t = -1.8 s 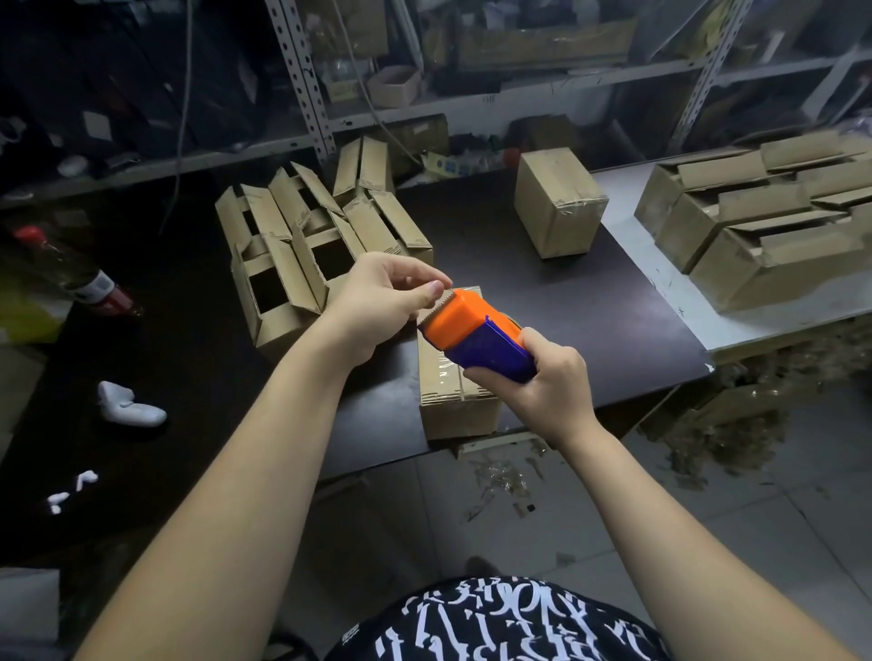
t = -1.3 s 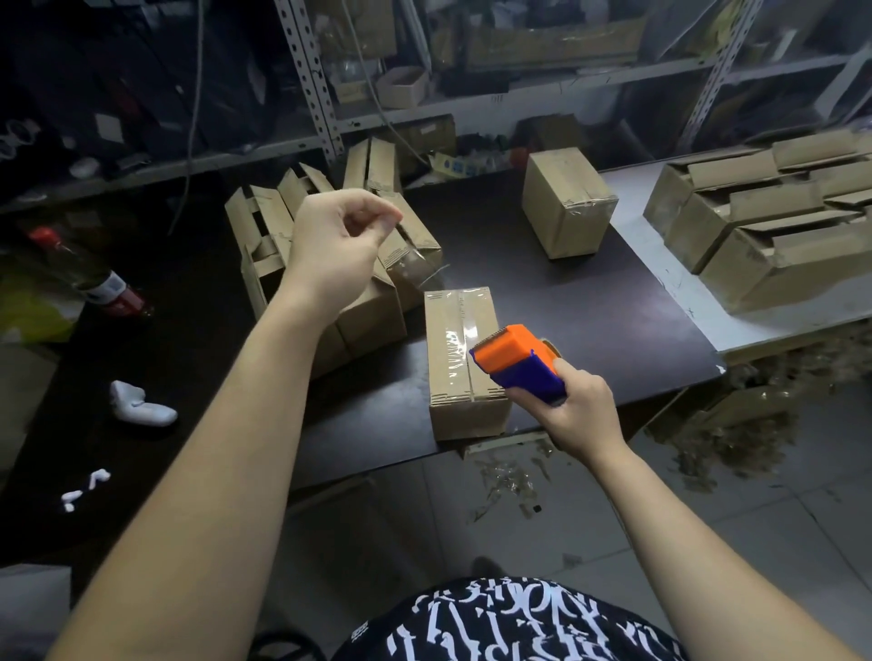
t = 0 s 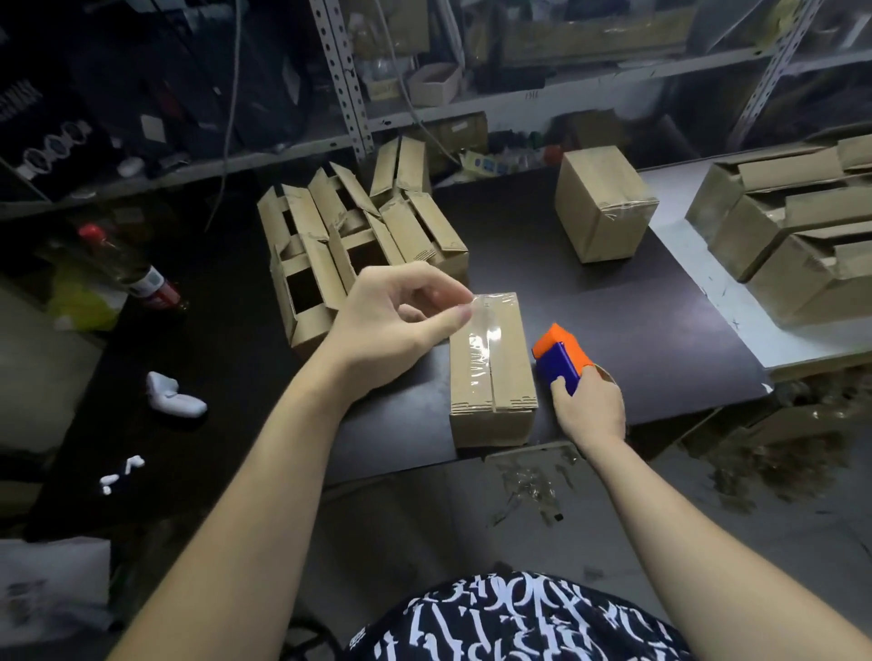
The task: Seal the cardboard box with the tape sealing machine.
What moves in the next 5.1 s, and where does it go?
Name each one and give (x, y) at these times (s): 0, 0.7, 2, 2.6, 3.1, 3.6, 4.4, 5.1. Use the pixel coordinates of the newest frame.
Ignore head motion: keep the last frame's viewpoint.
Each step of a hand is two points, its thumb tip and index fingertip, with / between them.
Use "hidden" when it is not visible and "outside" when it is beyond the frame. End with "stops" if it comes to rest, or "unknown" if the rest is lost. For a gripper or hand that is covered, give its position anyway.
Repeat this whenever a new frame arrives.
strip of clear tape: (481, 320) (479, 342) (488, 414) (495, 415) (493, 415) (494, 403) (492, 409) hidden
left hand: (465, 312)/(470, 301) (462, 314)/(462, 315) (439, 393)/(444, 394) (448, 397)/(455, 407) (445, 418)/(455, 394) (456, 406)/(460, 406) (468, 416)/(452, 415) (459, 414)/(436, 376)
right hand: (558, 378)/(580, 377) (506, 365)/(494, 374) (543, 388)/(565, 375) (537, 403)/(551, 396) (539, 420)/(534, 397) (532, 410)/(528, 400) (522, 416)/(524, 403) (533, 390)/(536, 374)

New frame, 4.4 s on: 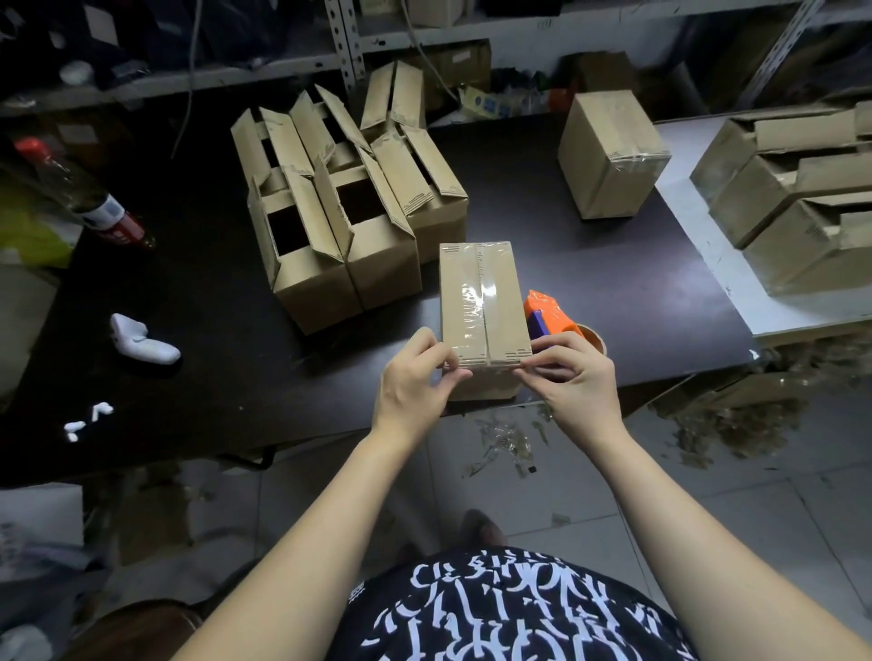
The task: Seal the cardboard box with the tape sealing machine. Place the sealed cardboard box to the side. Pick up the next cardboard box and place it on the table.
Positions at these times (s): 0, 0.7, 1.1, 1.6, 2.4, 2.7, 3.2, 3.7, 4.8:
small cardboard box: (484, 319) (487, 311) (490, 277) (538, 175) (542, 158) stops
small cardboard box: (421, 188) (421, 188) (421, 188) (421, 188) (421, 188) (421, 188) (421, 188) (422, 182) (537, 195)
left hand: (464, 372)/(448, 370) (455, 369)/(431, 330) (464, 311)/(456, 281) (506, 213)/(499, 183) (537, 169)/(519, 156) (536, 154)/(528, 145) (371, 102)/(386, 97) (393, 138)/(390, 145) (504, 139)/(476, 67)
right hand: (519, 373)/(522, 361) (532, 348)/(536, 332) (525, 317)/(521, 303) (566, 217)/(569, 200) (570, 165)/(574, 165) (574, 156)/(582, 149) (479, 170)/(480, 154) (421, 205)/(459, 195) (566, 231)/(625, 180)

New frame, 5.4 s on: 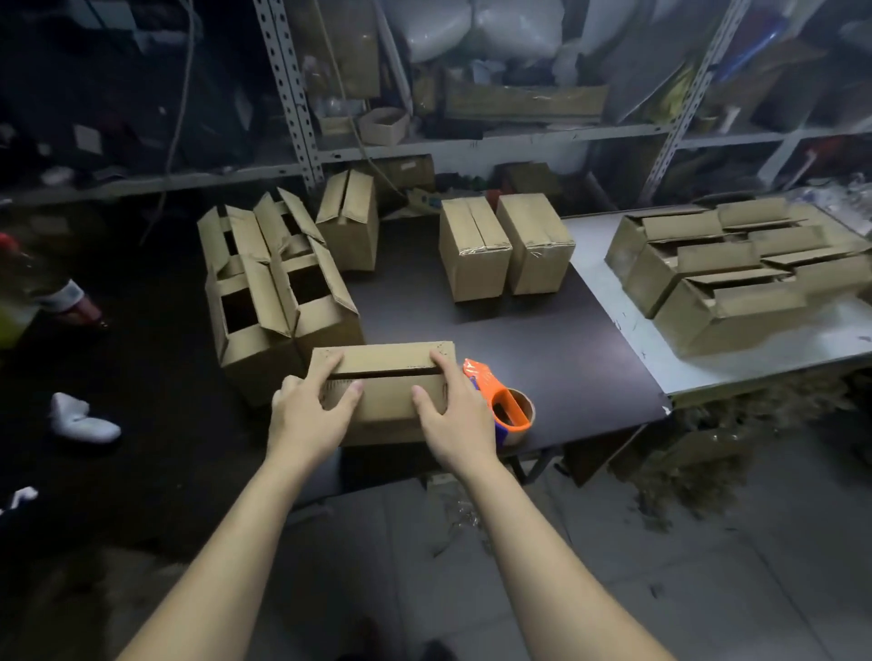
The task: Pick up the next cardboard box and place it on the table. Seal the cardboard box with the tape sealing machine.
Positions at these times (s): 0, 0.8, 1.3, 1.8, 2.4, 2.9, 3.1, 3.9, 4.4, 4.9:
orange and blue tape dispenser: (501, 405) (488, 394) (468, 291) (377, 293) (364, 322) (384, 333) (380, 330) (383, 330) (381, 344) (379, 348)
small cardboard box: (384, 391) (377, 384) (373, 377) (367, 389) stops
left hand: (356, 380)/(338, 348) (348, 369)/(334, 349) (323, 313)/(313, 305) (334, 236)/(344, 249) (310, 279)/(316, 291) (252, 317)/(263, 325) (259, 337)/(262, 337) (320, 387)/(297, 358) (279, 370)/(280, 372) (313, 383)/(321, 392)
right hand: (417, 387)/(433, 350) (468, 416)/(490, 412) (459, 309)/(478, 308) (360, 346)/(389, 307) (364, 367)/(379, 318) (385, 373)/(396, 321) (377, 362)/(396, 308) (384, 349)/(394, 307) (368, 345)/(392, 320) (365, 347)/(390, 322)

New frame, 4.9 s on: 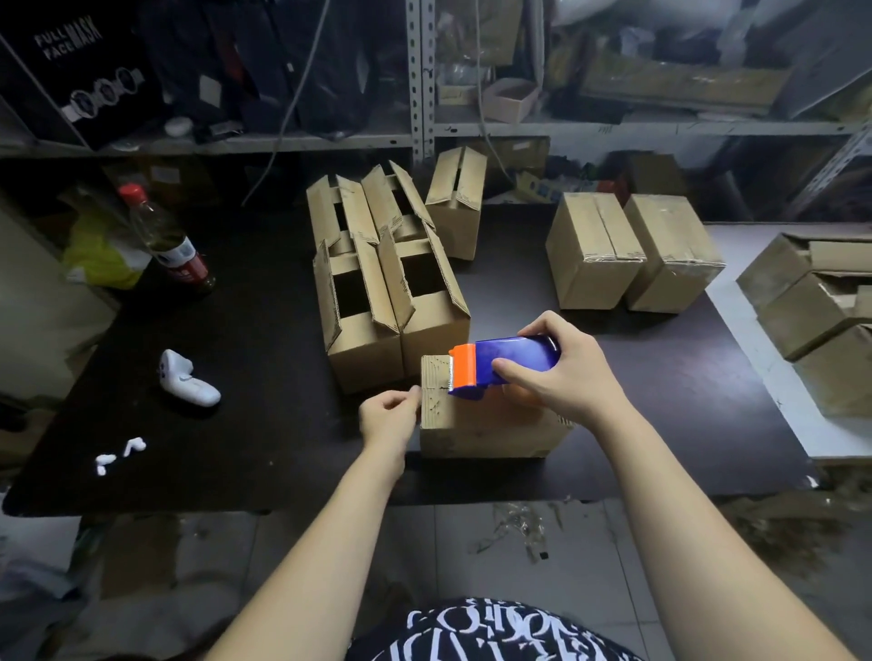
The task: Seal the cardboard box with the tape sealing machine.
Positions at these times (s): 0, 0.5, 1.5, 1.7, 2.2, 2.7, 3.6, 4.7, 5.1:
orange and blue tape dispenser: (504, 367) (539, 360) (696, 370) (700, 365) outside outside (754, 469) outside outside
small cardboard box: (490, 414) (518, 409) (548, 395) (553, 396) (574, 400) (581, 404) (571, 397) (671, 434) (702, 446)
left hand: (415, 385)/(422, 395) (458, 350)/(452, 359) (491, 334)/(492, 348) (528, 339)/(501, 353) (540, 345)/(508, 344) (541, 345)/(506, 340) (522, 358)/(493, 352) (596, 383)/(565, 403) (641, 358)/(646, 377)
right hand: (493, 366)/(522, 340) (514, 361)/(535, 339) (607, 390)/(638, 379) (613, 392)/(640, 384) (673, 435)/(698, 423) (711, 489)/(755, 498) (654, 436)/(678, 478) (697, 431)/(746, 437) (703, 458)/(720, 439)

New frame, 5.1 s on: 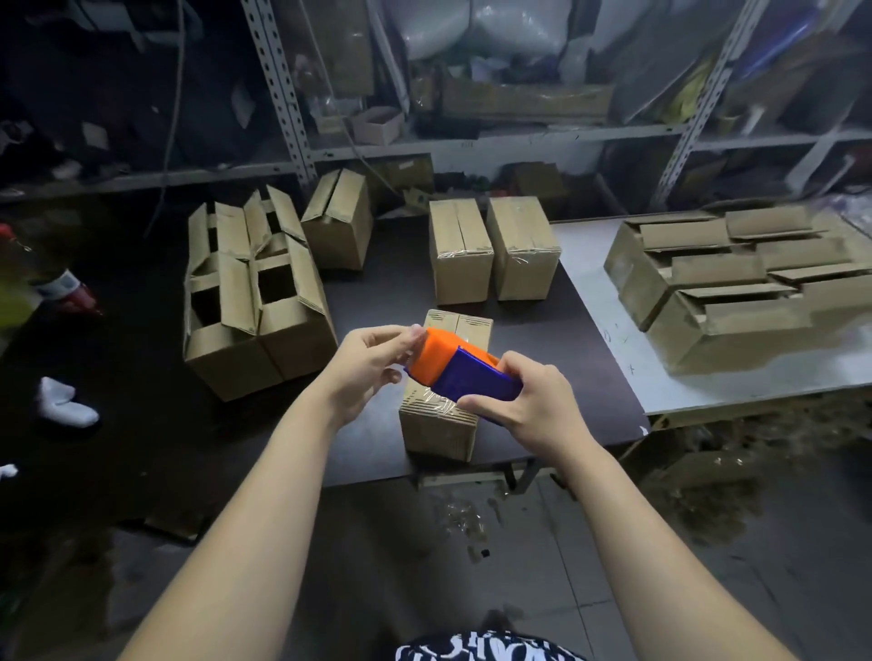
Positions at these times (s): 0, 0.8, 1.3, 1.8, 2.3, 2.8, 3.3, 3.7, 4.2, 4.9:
orange and blue tape dispenser: (463, 369) (431, 360) (439, 353) (491, 378) (545, 373) (510, 383) (490, 380) stops
strip of clear tape: hidden hidden hidden (396, 294) (459, 288) (433, 351) (420, 363) (439, 381) (435, 398) (436, 408)
left hand: (418, 325)/(430, 342) (399, 321)/(408, 328) (403, 306)/(408, 307) (362, 261)/(370, 264) (438, 285)/(443, 286) (431, 331)/(429, 331) (405, 338)/(405, 340) (410, 345)/(411, 344) (398, 364)/(399, 370) (397, 382)/(394, 386)
right hand: (458, 401)/(494, 388) (442, 401)/(472, 384) (442, 393)/(475, 377) (487, 410)/(511, 398) (543, 367)/(546, 400) (508, 398)/(526, 390) (437, 389)/(432, 396) (482, 384)/(478, 389) (472, 393)/(469, 400) (475, 399)/(477, 412)

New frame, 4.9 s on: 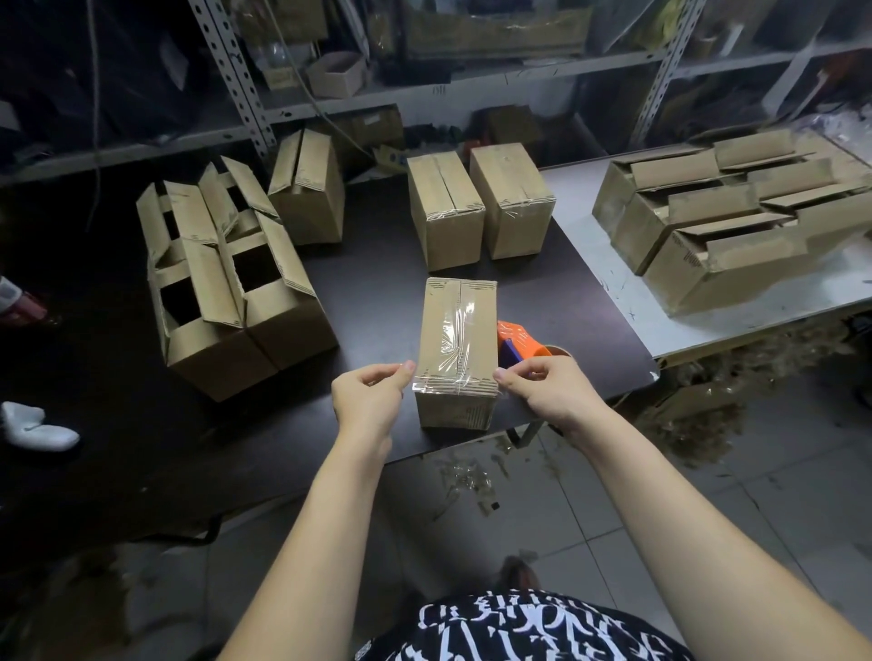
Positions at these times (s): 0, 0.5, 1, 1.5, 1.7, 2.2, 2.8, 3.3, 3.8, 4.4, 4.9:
small cardboard box: (456, 352) (456, 352) (456, 352) (456, 352) (456, 354) (461, 352) (460, 350) (460, 349) (456, 351) (442, 363) (415, 363)
strip of clear tape: (455, 383) (455, 389) (455, 395) (453, 393) (455, 395) (463, 393) (464, 390) (474, 386) hidden hidden hidden
left hand: (410, 361)/(407, 366) (409, 376)/(409, 380) (410, 386)/(413, 384) (402, 398)/(408, 378) (409, 397)/(423, 377) (426, 396)/(430, 398) (432, 407)/(436, 396) (440, 410)/(450, 380) (480, 407)/(489, 398) (396, 316)/(364, 295) (386, 362)/(362, 363)
right hand: (494, 368)/(497, 381) (494, 375)/(494, 391) (494, 387)/(485, 391) (512, 388)/(515, 378) (496, 410)/(496, 382) (498, 396)/(497, 388) (496, 393)/(499, 395) (495, 397)/(499, 377) (525, 370)/(527, 360) (501, 373)/(508, 373) (491, 388)/(511, 344)

